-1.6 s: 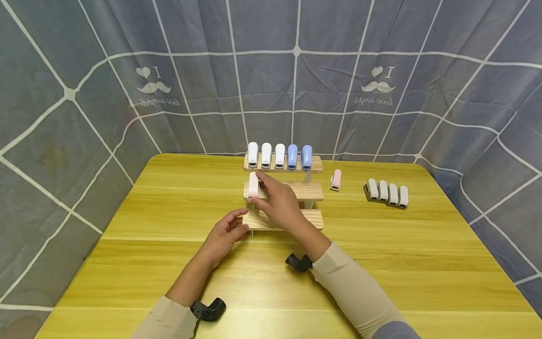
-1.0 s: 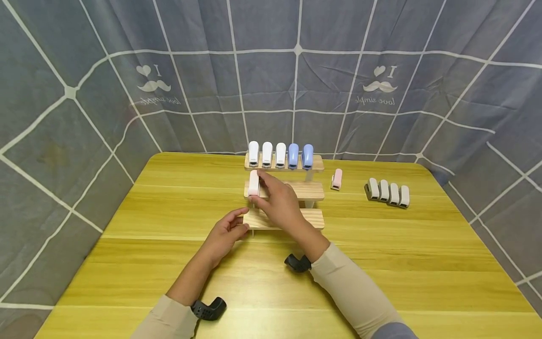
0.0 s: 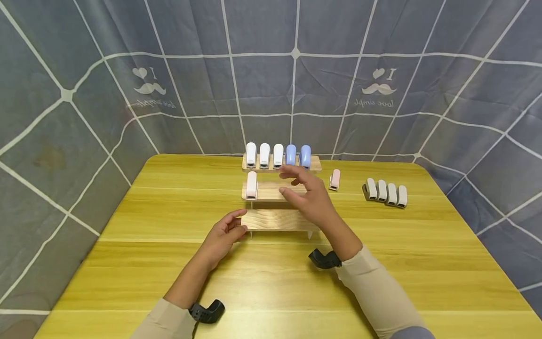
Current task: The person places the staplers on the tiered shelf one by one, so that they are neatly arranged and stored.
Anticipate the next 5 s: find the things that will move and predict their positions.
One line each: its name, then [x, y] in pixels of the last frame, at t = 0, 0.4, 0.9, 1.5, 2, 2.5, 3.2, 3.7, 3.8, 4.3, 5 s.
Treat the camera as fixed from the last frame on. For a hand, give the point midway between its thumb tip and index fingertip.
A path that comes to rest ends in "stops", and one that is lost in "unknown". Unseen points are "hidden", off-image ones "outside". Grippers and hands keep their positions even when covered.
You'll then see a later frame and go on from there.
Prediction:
right hand: [278, 179] [319, 169] [335, 172] [334, 177] [331, 179] [331, 182] [330, 185] [331, 187] [331, 187] [336, 185] [328, 178]

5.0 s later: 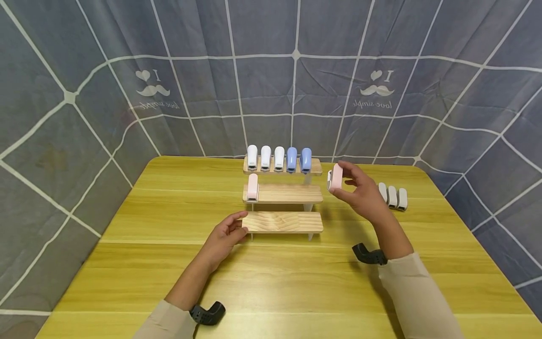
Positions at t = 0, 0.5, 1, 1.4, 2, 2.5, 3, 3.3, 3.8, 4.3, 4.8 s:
pink mini stapler: [335, 177] [313, 182] [290, 186] [276, 187] [267, 186] stops
right hand: [332, 176] [309, 181] [285, 186] [270, 188] [261, 187] stops

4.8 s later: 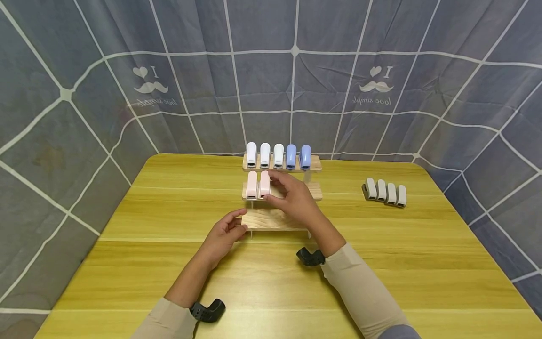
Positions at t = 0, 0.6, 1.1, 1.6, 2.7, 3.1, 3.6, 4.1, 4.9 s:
right hand: [262, 185] [289, 188] [351, 191] [391, 190] [398, 188] [397, 188] [397, 190] [396, 195] [396, 198]

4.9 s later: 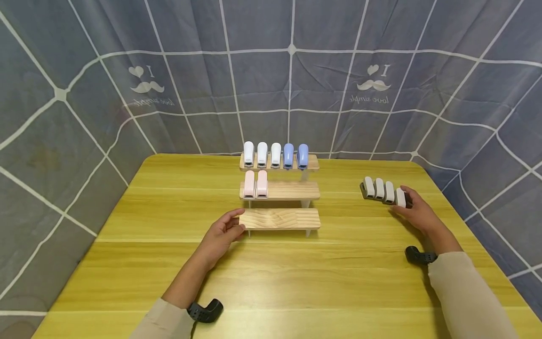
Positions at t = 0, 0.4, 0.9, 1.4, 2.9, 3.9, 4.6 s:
light grey mini stapler: [401, 198] [400, 200] [400, 200] [402, 201] [341, 184] [310, 184] [291, 185]
right hand: [394, 196] [396, 199] [395, 200] [397, 199] [336, 184] [303, 185] [284, 186]

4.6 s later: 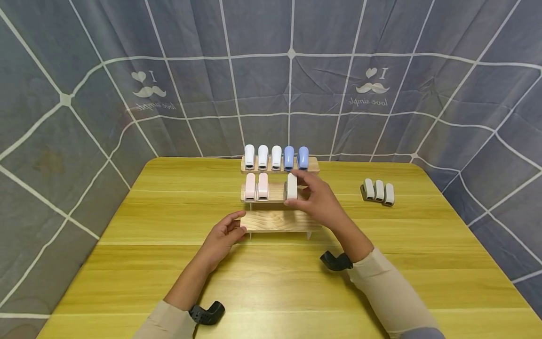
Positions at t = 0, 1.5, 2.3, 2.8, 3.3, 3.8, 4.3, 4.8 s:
light grey mini stapler: [291, 186] [277, 187] stops
right hand: [284, 188] [270, 188] [270, 186] [269, 186] [270, 186] [272, 186] [286, 188] [332, 190]

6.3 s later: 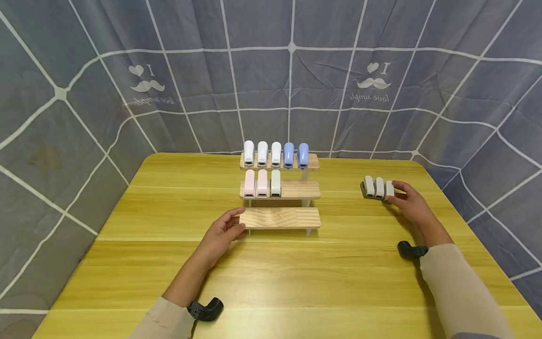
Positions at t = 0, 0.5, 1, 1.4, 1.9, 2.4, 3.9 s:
light grey mini stapler: [390, 190] [390, 190] [390, 190] [390, 192] [390, 194] [389, 197] [368, 190]
right hand: [388, 188] [385, 187] [384, 187] [385, 189] [387, 193] [388, 195] [366, 189]

